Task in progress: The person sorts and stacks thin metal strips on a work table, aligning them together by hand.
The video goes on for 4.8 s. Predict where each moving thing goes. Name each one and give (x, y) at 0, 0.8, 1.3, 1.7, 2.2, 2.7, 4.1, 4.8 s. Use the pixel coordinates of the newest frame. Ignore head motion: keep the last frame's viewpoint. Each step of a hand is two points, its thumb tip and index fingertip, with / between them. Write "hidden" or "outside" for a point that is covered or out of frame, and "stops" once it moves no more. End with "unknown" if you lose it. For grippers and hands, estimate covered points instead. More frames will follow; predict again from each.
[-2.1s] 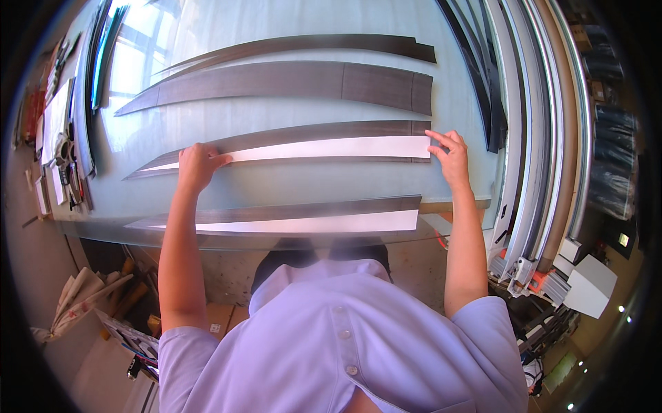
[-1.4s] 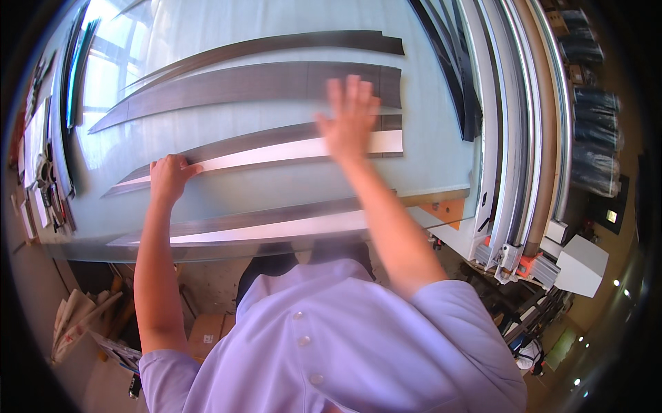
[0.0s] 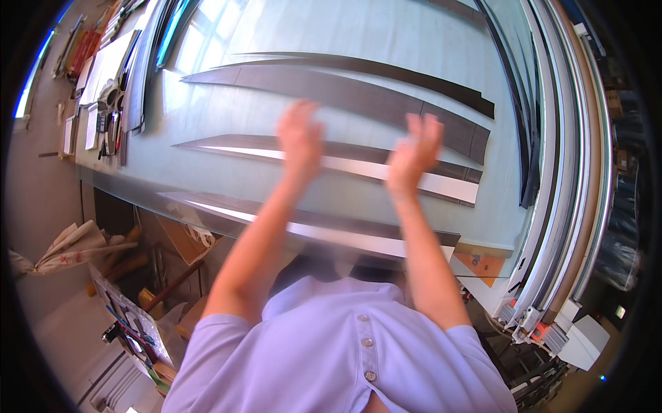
narrow tapered white-faced strip: (336, 163) (327, 166) (357, 168) (359, 170) (338, 231) (345, 229) (331, 239) (331, 239)
wide tapered gray strip: (333, 153) (333, 153) (333, 153) (356, 156) (335, 217) (344, 216) (331, 228) (331, 228)
wide tapered gray strip: (341, 93) (341, 93) (341, 93) (341, 93) (341, 93) (341, 93) (377, 114) (355, 165)
left hand: (319, 126)/(314, 106) (217, 110)/(196, 92) (288, 153)/(286, 119) (326, 177)/(333, 140) (304, 239)/(310, 208) (294, 237)/(308, 202) (332, 115)/(347, 101) (328, 172)/(335, 155)
right hand: (406, 142)/(416, 118) (472, 164)/(495, 155) (426, 179)/(445, 156) (406, 197)/(411, 168) (382, 257)/(390, 238) (433, 255)/(445, 248) (485, 162)/(486, 161) (471, 104)/(471, 102)

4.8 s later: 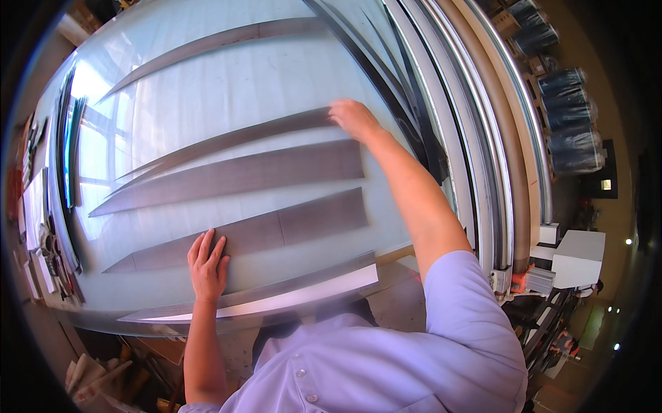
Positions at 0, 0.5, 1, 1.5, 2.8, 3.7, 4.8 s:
narrow tapered white-faced strip: (233, 136) (243, 166) (268, 242) (275, 232) (252, 235) (252, 235) (230, 242)
left hand: (225, 255)/(223, 238) (229, 254)/(214, 232) (287, 239)/(275, 239) (301, 225)/(289, 230) (194, 250)/(183, 256) (197, 251)/(187, 258) (142, 260)/(132, 265)
right hand: (334, 117)/(334, 116) (346, 164)/(341, 163) (366, 207)/(360, 198) (360, 213)/(358, 202) (366, 212)/(363, 197) (342, 204)/(339, 194) (339, 189)/(354, 163)

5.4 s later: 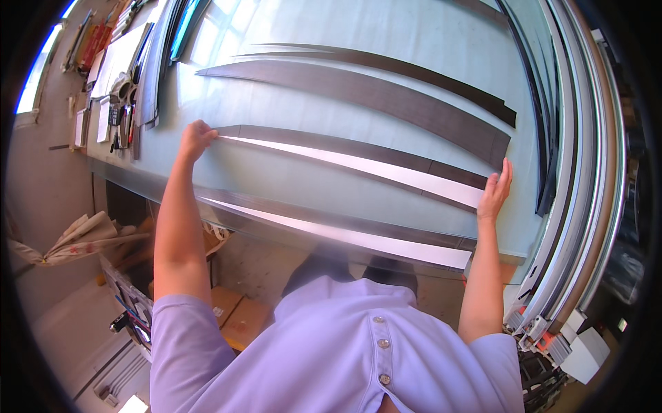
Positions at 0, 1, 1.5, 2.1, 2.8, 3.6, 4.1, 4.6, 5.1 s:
wide tapered gray strip: (341, 149) (341, 149) (362, 152) (315, 179) (315, 196) (314, 207) (346, 214) (362, 211) (355, 212)
narrow tapered white-faced strip: (344, 160) (350, 168) (367, 163) (319, 195) (320, 213) (315, 219) (348, 226) (363, 225) (357, 224)
left hand: (216, 131)/(209, 134) (234, 104)/(213, 88) (339, 162)/(342, 125) (345, 225)/(354, 194) (334, 241)/(342, 211) (227, 166)/(205, 147) (210, 165)/(203, 150) (295, 225)/(289, 185) (286, 229)/(300, 194)
right hand: (494, 173)/(505, 158) (496, 174)/(518, 166) (433, 195)/(439, 162) (421, 249)/(426, 218) (408, 258)/(413, 235) (451, 225)/(473, 210) (471, 230)/(490, 216) (466, 247)/(477, 240) (438, 265)/(446, 238)

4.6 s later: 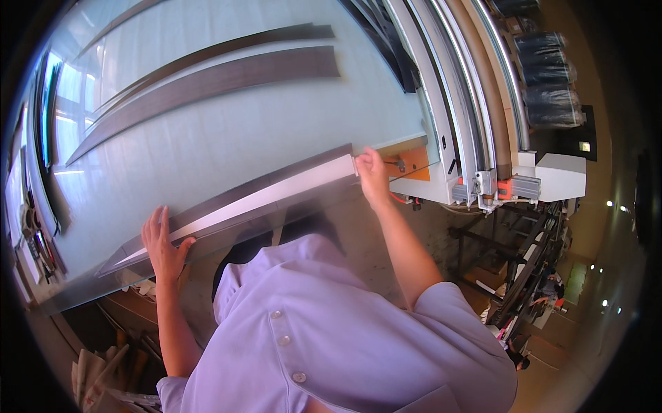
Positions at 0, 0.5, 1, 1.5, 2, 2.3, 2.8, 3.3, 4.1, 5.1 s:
wide tapered gray strip: (246, 193) (240, 197) (239, 219) stops
narrow tapered white-faced strip: (251, 202) (246, 205) (246, 226) stops
wide tapered gray strip: (202, 85) (202, 85) (202, 85) (208, 94) (210, 91) (219, 128) (221, 153) (220, 155) (210, 155) (210, 155)
narrow tapered white-faced strip: hidden hidden (203, 58) (203, 58) (203, 58) (203, 58) (203, 59) (210, 33) (244, 136) (247, 134)
left hand: (193, 237)/(166, 207) (190, 246)/(177, 208) (188, 206)/(175, 176) (197, 114)/(192, 89) (196, 111)/(191, 87) (185, 142)/(192, 125) (206, 165)/(199, 145) (208, 164)/(198, 144) (284, 120)/(274, 126) (286, 121)/(274, 126)
right hand: (355, 161)/(364, 149) (339, 191)/(325, 163) (325, 125)/(328, 116) (325, 79)/(326, 77) (321, 52)/(329, 45) (337, 93)/(343, 90) (307, 36)/(310, 34) (310, 30)/(313, 30) (339, 101)/(334, 91) (335, 108)/(331, 95)

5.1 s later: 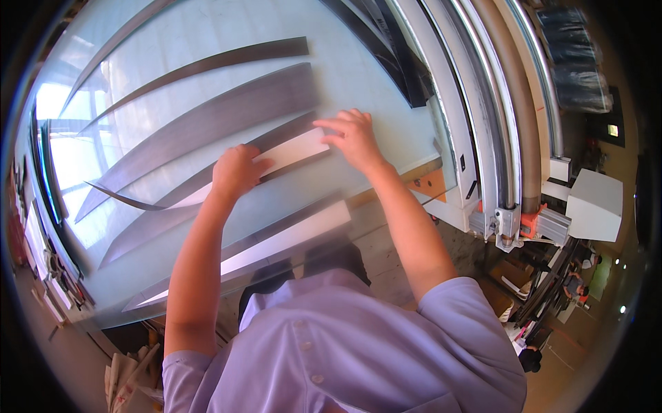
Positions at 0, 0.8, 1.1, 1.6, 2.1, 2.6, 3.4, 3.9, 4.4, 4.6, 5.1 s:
narrow tapered white-faced strip: (228, 182) (202, 197) (199, 198) (204, 194) (187, 205) (183, 210) (194, 219) (191, 222) (199, 221) (203, 212) (213, 202)
left hand: (267, 164)/(255, 169) (162, 223)/(157, 230) (162, 222)/(157, 231) (165, 220)/(158, 230) (149, 231)/(138, 240) (119, 254)/(109, 260) (109, 246)/(111, 250) (135, 217)/(111, 212) (104, 246)/(90, 251) (101, 249)/(91, 253) (184, 234)/(164, 211)
right hand: (323, 139)/(317, 124) (332, 139)/(325, 121) (334, 138)/(326, 120) (183, 184)/(174, 165) (292, 117)/(308, 83) (296, 115)/(309, 82) (284, 126)/(281, 104) (261, 141)/(266, 106) (327, 117)/(340, 87) (333, 111)/(358, 82) (276, 188)/(256, 165)

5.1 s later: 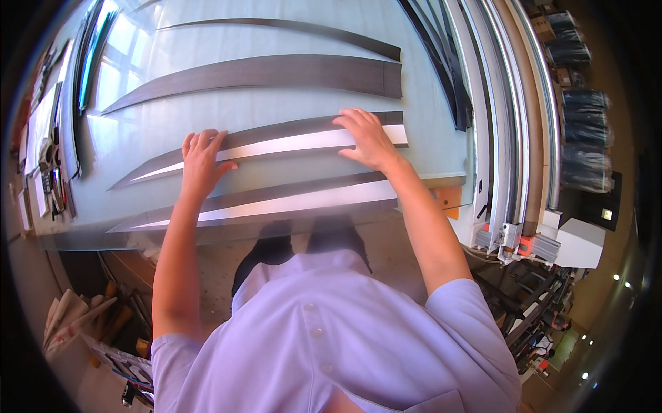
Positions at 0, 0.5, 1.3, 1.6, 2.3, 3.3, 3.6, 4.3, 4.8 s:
wide tapered gray strip: (269, 137) (269, 195) (275, 202) stops
narrow tapered white-faced strip: (274, 146) (273, 204) (279, 213) stops
wide tapered gray strip: (259, 71) (259, 71) (259, 71) (265, 83) (268, 149) (272, 132) stops
narrow tapered white-faced strip: (279, 24) (279, 24) (279, 24) (279, 24) (288, 34) (264, 161) (271, 146) (280, 140) (296, 129)
left hand: (230, 165)/(224, 132) (226, 228)/(217, 196) (242, 134)/(236, 103) (245, 105)/(243, 77) (237, 163)/(243, 143) (312, 149)/(301, 149) (335, 134)/(322, 135) (332, 132)/(319, 135) (319, 126)/(311, 129)
right hand: (343, 151)/(338, 123) (335, 214)/(333, 189) (379, 92)/(382, 88) (379, 99)/(377, 92) (392, 59)/(392, 54) (379, 148)/(379, 137) (389, 129)/(386, 116) (381, 134)/(380, 117) (371, 127)/(371, 113)

